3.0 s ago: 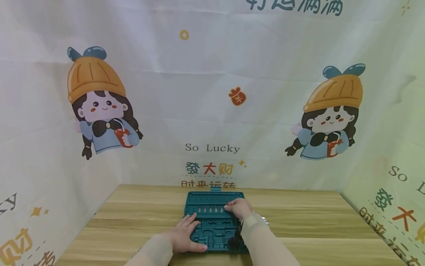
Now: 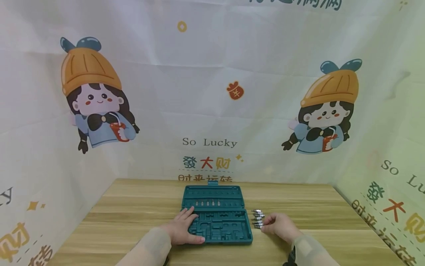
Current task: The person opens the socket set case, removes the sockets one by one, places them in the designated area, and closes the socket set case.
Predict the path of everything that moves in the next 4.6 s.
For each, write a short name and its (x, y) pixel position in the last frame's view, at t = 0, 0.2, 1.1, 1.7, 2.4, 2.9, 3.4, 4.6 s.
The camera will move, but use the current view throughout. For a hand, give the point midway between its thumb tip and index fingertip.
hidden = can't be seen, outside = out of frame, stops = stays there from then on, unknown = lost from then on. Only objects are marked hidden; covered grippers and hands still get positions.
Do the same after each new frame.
right hand: (254, 220) (252, 215) (213, 193) (213, 197) (213, 196) stops

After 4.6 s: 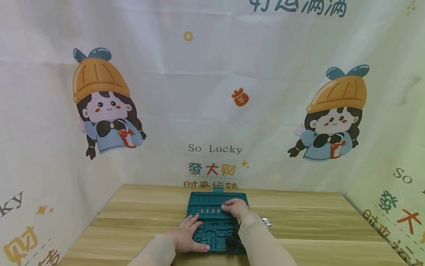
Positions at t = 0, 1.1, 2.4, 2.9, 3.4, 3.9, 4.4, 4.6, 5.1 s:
chrome bit socket: (223, 207) (249, 208) (267, 238) (266, 238) (271, 239) stops
right hand: (217, 200) (245, 204) (262, 231) (263, 230) (242, 206) (218, 198) (214, 201) stops

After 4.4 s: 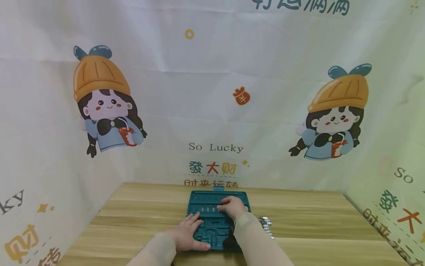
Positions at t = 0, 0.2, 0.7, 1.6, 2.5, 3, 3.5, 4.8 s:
chrome bit socket: (218, 209) (218, 210) (218, 210) (219, 209) (219, 208) (219, 209) (219, 206) (262, 215)
right hand: (214, 199) (214, 202) (213, 202) (213, 202) (214, 201) (214, 203) (214, 200) (254, 208)

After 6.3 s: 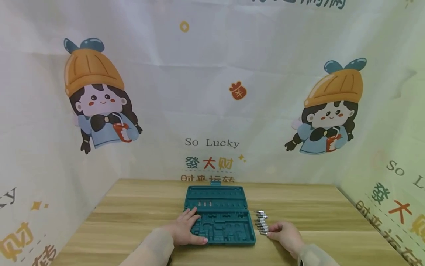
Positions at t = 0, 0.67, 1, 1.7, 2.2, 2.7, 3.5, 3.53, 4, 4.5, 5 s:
chrome bit socket: (210, 205) (210, 205) (210, 205) (209, 205) (210, 205) (211, 204) (209, 201) (209, 200) (213, 198) (224, 198) (246, 204)
right hand: (259, 226) (244, 203) (216, 195) (205, 198) (205, 198) (206, 197) (205, 195) (205, 194) (208, 193) (219, 194) (240, 200)

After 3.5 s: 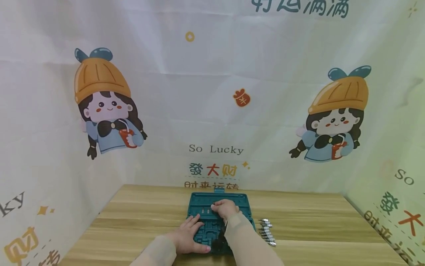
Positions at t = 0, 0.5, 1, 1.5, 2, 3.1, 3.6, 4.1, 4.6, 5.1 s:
chrome bit socket: (212, 207) (217, 204) (227, 205) (249, 211) (267, 228) (270, 245) stops
right hand: (208, 201) (211, 199) (223, 200) (244, 206) (259, 222) (265, 238) (265, 237) (258, 226) (210, 201) (205, 204)

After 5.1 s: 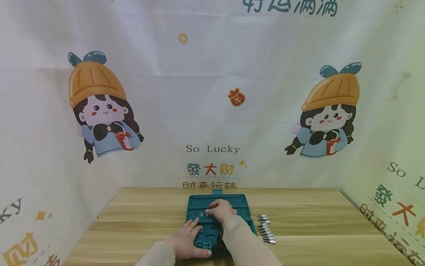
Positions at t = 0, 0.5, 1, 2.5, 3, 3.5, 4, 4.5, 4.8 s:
chrome bit socket: (207, 214) (207, 214) (207, 213) (207, 206) (208, 207) (227, 207) (251, 213) (271, 238) (272, 246)
right hand: (203, 204) (202, 207) (202, 206) (202, 201) (204, 202) (223, 202) (245, 209) (264, 230) (266, 237)

